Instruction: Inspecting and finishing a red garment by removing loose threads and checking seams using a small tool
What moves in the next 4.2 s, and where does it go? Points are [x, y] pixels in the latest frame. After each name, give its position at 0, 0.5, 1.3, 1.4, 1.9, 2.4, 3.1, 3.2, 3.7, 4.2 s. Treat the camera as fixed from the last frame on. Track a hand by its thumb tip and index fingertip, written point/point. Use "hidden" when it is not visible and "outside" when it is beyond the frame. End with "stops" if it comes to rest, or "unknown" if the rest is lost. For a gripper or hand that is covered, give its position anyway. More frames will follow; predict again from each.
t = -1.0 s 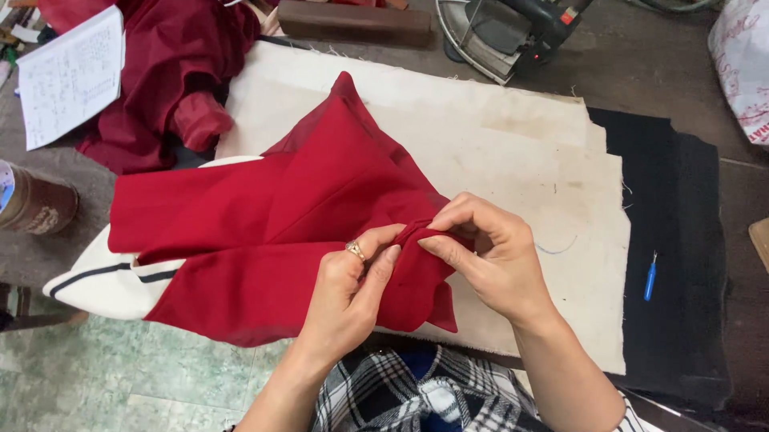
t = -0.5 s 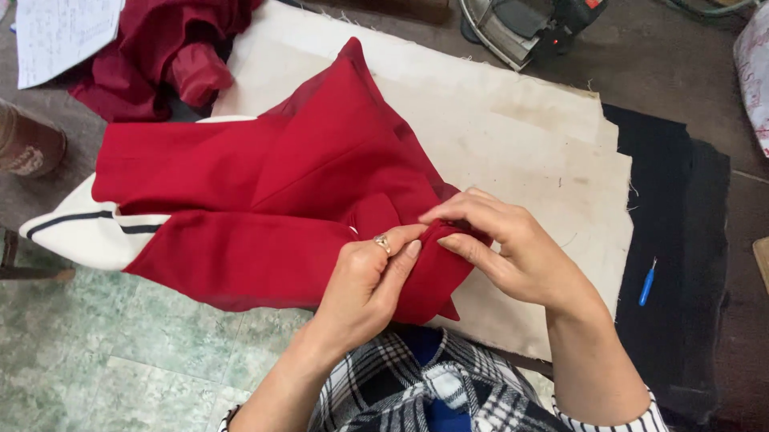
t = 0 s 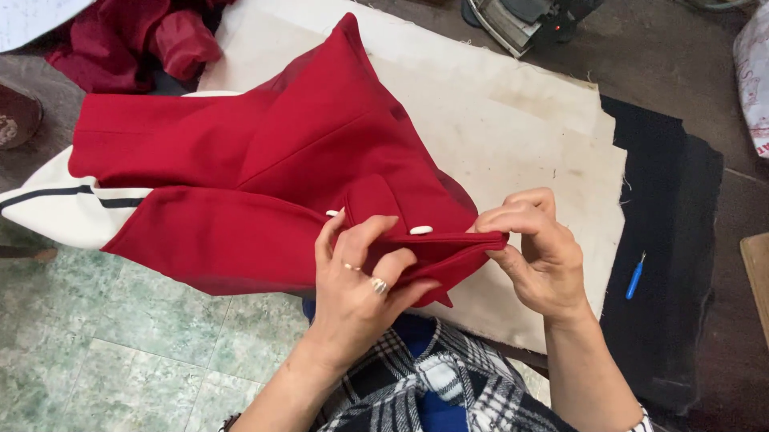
red jacket with white collar: [300, 174] [303, 174] [304, 174] [305, 176] [307, 174] [307, 173] [313, 164] [292, 152] [321, 130] [363, 104]
left hand: [430, 270]/[405, 263] [405, 271]/[391, 283] [399, 296]/[393, 300] [400, 297]/[392, 298] [405, 299]/[382, 313] [400, 297]/[387, 314] [299, 207]/[301, 190] [250, 164]/[252, 144] [308, 89]/[338, 53] [481, 222]/[479, 209]
right hand: [492, 249]/[479, 231] [494, 263]/[490, 248] [503, 267]/[500, 253] [504, 268]/[499, 255] [500, 269]/[496, 258] [499, 271]/[497, 259] [491, 244]/[505, 216] [518, 248]/[540, 211] [534, 271]/[551, 263] [502, 262]/[532, 243]

